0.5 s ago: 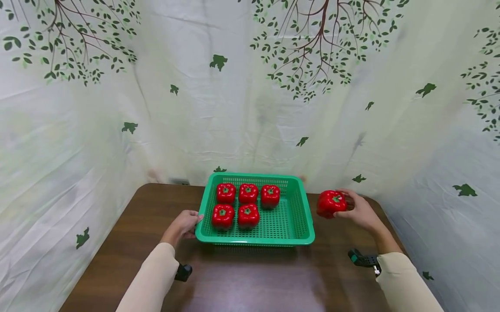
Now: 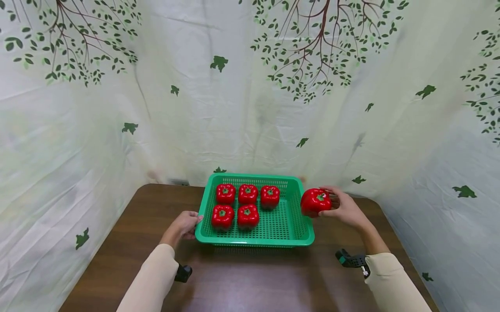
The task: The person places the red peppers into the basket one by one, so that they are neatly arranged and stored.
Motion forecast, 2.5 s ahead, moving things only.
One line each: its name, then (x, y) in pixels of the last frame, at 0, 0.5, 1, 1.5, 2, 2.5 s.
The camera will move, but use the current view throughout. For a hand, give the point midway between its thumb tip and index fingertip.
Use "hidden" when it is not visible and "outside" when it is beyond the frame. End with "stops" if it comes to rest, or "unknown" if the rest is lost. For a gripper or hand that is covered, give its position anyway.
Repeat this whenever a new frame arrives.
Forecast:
red bell pepper: (316, 202) (299, 204) (285, 208) (276, 213) (272, 215) (272, 216)
right hand: (313, 200) (295, 202) (280, 206) (269, 210) (267, 212) (266, 214)

